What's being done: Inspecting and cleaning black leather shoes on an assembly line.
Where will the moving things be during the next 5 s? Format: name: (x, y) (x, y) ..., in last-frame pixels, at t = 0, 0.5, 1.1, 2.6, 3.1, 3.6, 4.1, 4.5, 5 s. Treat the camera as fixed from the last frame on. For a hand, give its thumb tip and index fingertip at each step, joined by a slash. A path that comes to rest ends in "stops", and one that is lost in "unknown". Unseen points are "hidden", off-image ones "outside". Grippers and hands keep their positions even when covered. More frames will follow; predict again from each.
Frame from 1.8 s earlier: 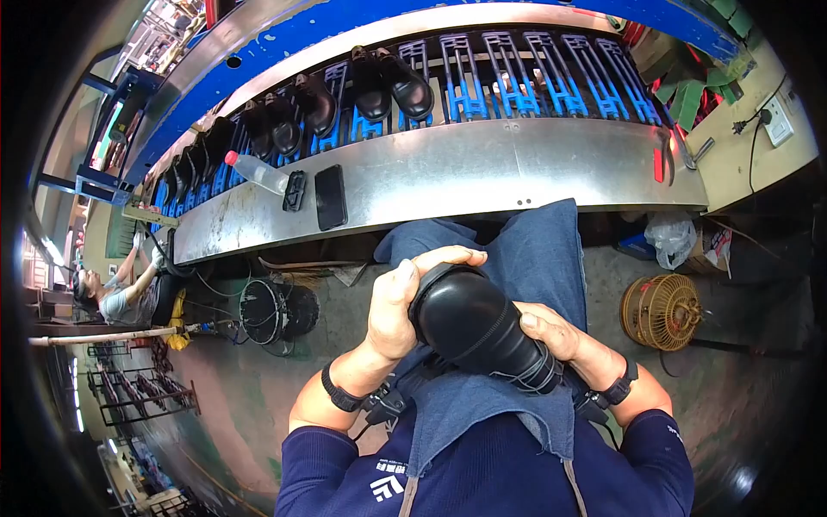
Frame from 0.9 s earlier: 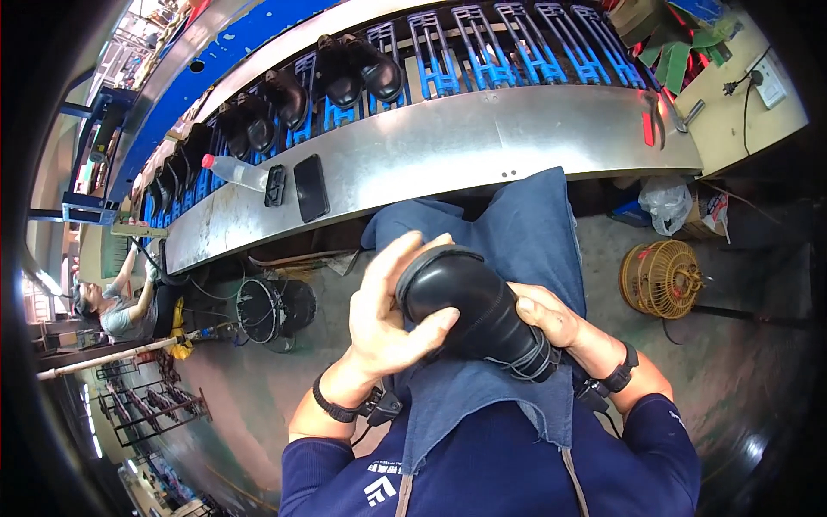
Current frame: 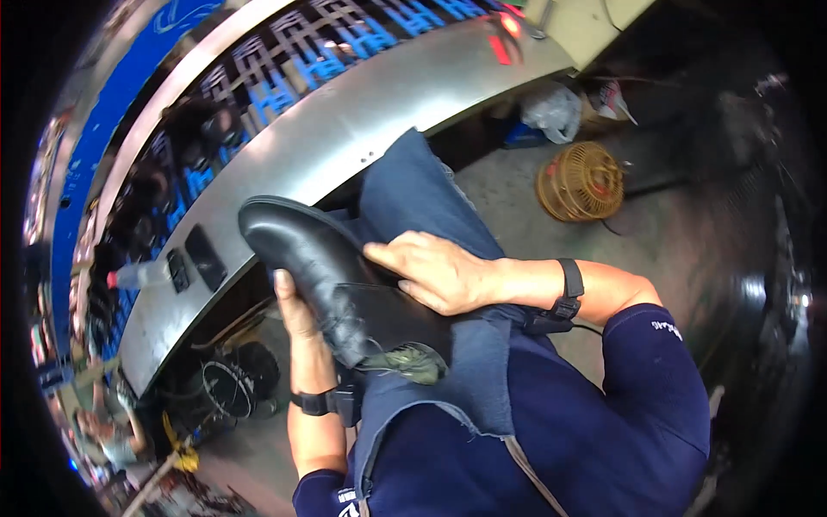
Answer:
black leather shoe: (339, 291) (255, 241) (325, 200) (312, 251) (332, 265) (321, 269) (439, 232) (395, 174) (305, 121)
black rubber sole: (329, 222) (348, 334) (367, 254) (348, 274) (385, 269) (324, 223) (385, 202) (432, 188) hidden
left hand: (278, 272)/(318, 242) (285, 266)/(275, 243) (330, 237)/(308, 211) (385, 298)/(365, 271) (262, 260)/(290, 226) (271, 251)/(304, 227) (421, 272)/(404, 215) (390, 187)/(365, 159) (254, 108)/(230, 106)
right hand: (402, 288)/(372, 250) (290, 296)/(247, 205) (322, 209)/(316, 166) (304, 228)/(306, 233) (309, 196)/(309, 167) (399, 267)/(382, 231) (480, 171)/(458, 190) (455, 94)/(429, 106) (448, 4)/outside

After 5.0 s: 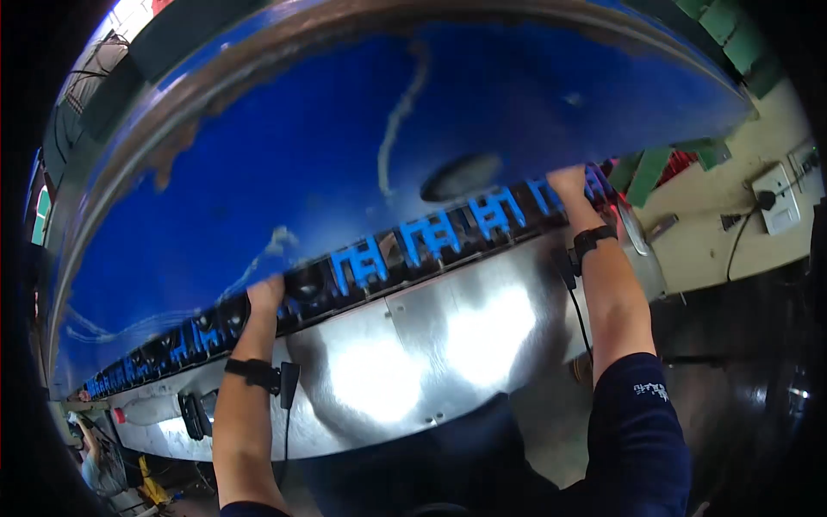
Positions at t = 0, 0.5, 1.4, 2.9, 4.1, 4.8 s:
black leather shoe: (329, 372) (238, 281) stops
black leather shoe: hidden (498, 195) (394, 322) (438, 515) outside outside
black rubber sole: hidden (151, 71) (83, 167) outside outside outside
left hand: (265, 271)/(234, 256) (321, 361)/(300, 317) unknown
right hand: (513, 160)/(529, 147) (537, 235)/(544, 211) (447, 358)/(458, 327) (476, 514)/(451, 514) outside outside

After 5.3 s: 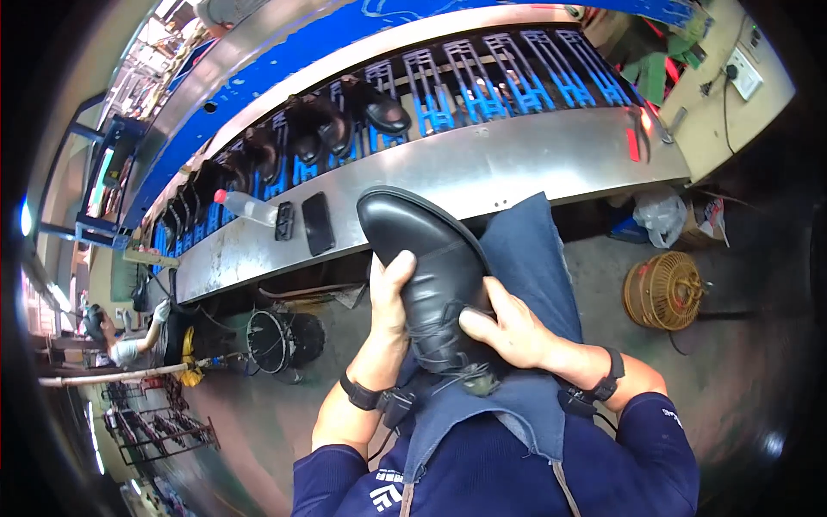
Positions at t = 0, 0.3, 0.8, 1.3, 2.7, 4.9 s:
black leather shoe: (433, 284) (429, 308) (441, 306) (425, 284) (444, 242) (525, 323)
black rubber sole: (452, 222) (463, 262) (471, 266) (455, 346) (469, 268) (530, 292)
left hand: (410, 256)/(419, 234) (391, 270)/(435, 250) (403, 259)/(446, 256) (406, 254)/(421, 248) (469, 269)/(424, 235) (476, 335)/(506, 288)
right hand: (461, 316)/(470, 294) (458, 280)/(448, 237) (494, 335)/(490, 286) (425, 321)/(391, 254) (444, 208)/(436, 221) (575, 297)/(559, 286)

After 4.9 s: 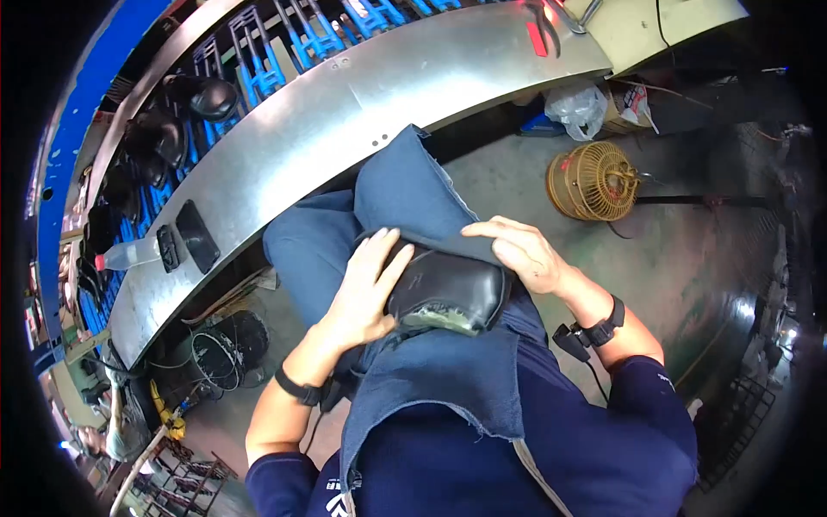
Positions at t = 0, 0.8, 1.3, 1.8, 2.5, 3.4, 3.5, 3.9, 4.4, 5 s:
black leather shoe: (442, 291) (273, 65) (247, 71) (227, 77) stops
black leather shoe: hidden hidden hidden (376, 55) (323, 67) (413, 238) (401, 250) (402, 236) (376, 243) (377, 340)
black rubber sole: hidden hidden hidden hidden hidden (365, 285) (342, 282) (384, 323) outside (301, 302)
left hand: (394, 307)/(409, 249) (265, 50)/(254, 52) (315, 116)/(294, 94) (318, 67)/(320, 22) unknown
right hand: (497, 247)/(473, 234) outside outside (433, 89)/(443, 60) (379, 97)/(388, 65) (359, 163)/(361, 128) (346, 186)/(352, 158) (429, 206)/(387, 230) (414, 207)/(367, 241) (428, 315)/(389, 307)

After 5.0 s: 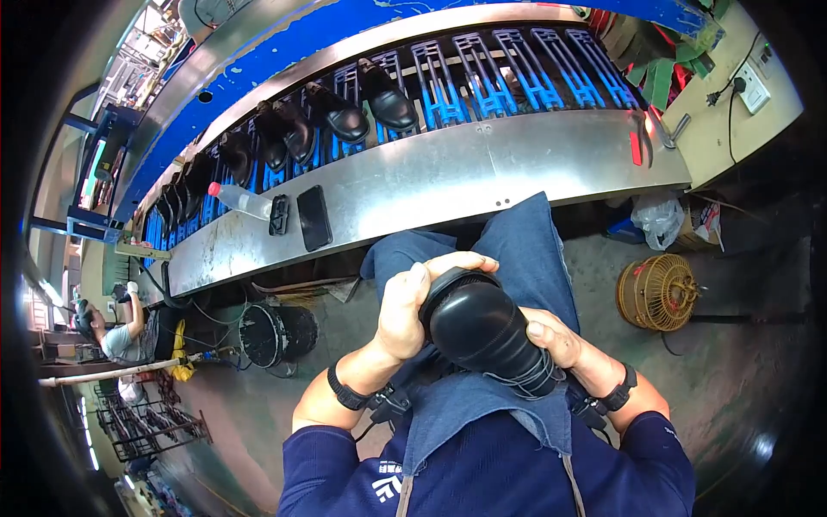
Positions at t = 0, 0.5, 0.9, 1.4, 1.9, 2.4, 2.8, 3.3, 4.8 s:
black leather shoe: (486, 331) (487, 330) (485, 326) (490, 328) (456, 287) (437, 313) (454, 292) (431, 225) (441, 261)
black rubber sole: (442, 280) (443, 281) (444, 277) (454, 275) (480, 237) (501, 242) (544, 257) (461, 297) (454, 261)
left hand: (414, 265)/(478, 262) (412, 266)/(474, 259) (413, 264)/(475, 257) (450, 305)/(448, 248) (434, 279)/(440, 237) (381, 274)/(415, 257) (406, 226)/(440, 234) (393, 286)/(396, 242) (460, 288)/(419, 244)
right hand: (526, 327)/(489, 320) (528, 322)/(490, 323) (522, 320)/(488, 319) (523, 326)/(495, 326) (482, 313)/(488, 289) (447, 292)/(457, 242) (490, 340)/(491, 293) (416, 246)/(414, 188) (433, 204)/(425, 225)

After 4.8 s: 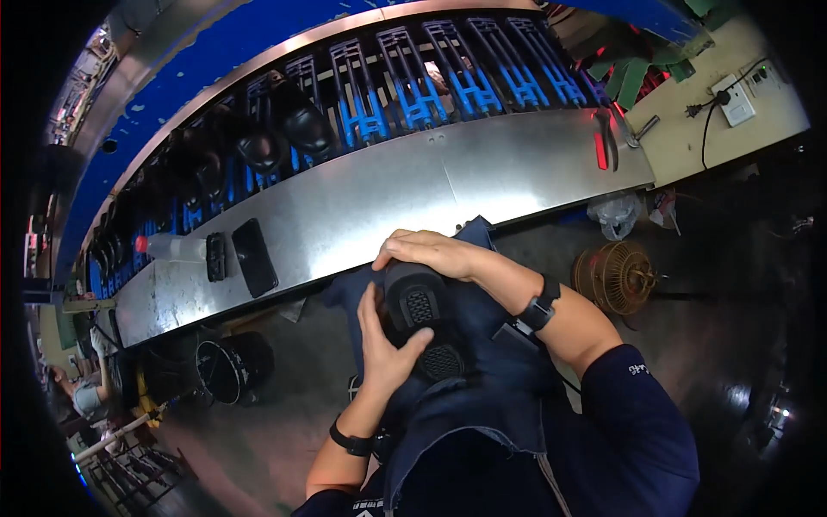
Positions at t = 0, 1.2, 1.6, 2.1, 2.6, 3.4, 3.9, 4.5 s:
black leather shoe: (403, 308) (451, 326) (447, 343) (419, 350) (438, 342) (441, 310) (511, 310) (488, 258)
black rubber sole: (424, 321) (389, 313) (379, 329) (428, 297) (398, 262) (439, 275) (478, 277) (517, 280)
left hand: (427, 332)/(374, 288) (472, 350)/(365, 301) (450, 360)/(352, 293) (365, 334)/(405, 298) (436, 336)/(401, 308) (379, 297)/(417, 287) (482, 351)/(481, 293) (488, 285)/(464, 239)
right hand: (387, 248)/(379, 267) (504, 374)/(460, 318) (506, 398)/(463, 312) (433, 343)/(427, 273) (436, 335)/(406, 234) (555, 300)/(525, 281) (553, 259)/(530, 273) (546, 182)/(510, 200)

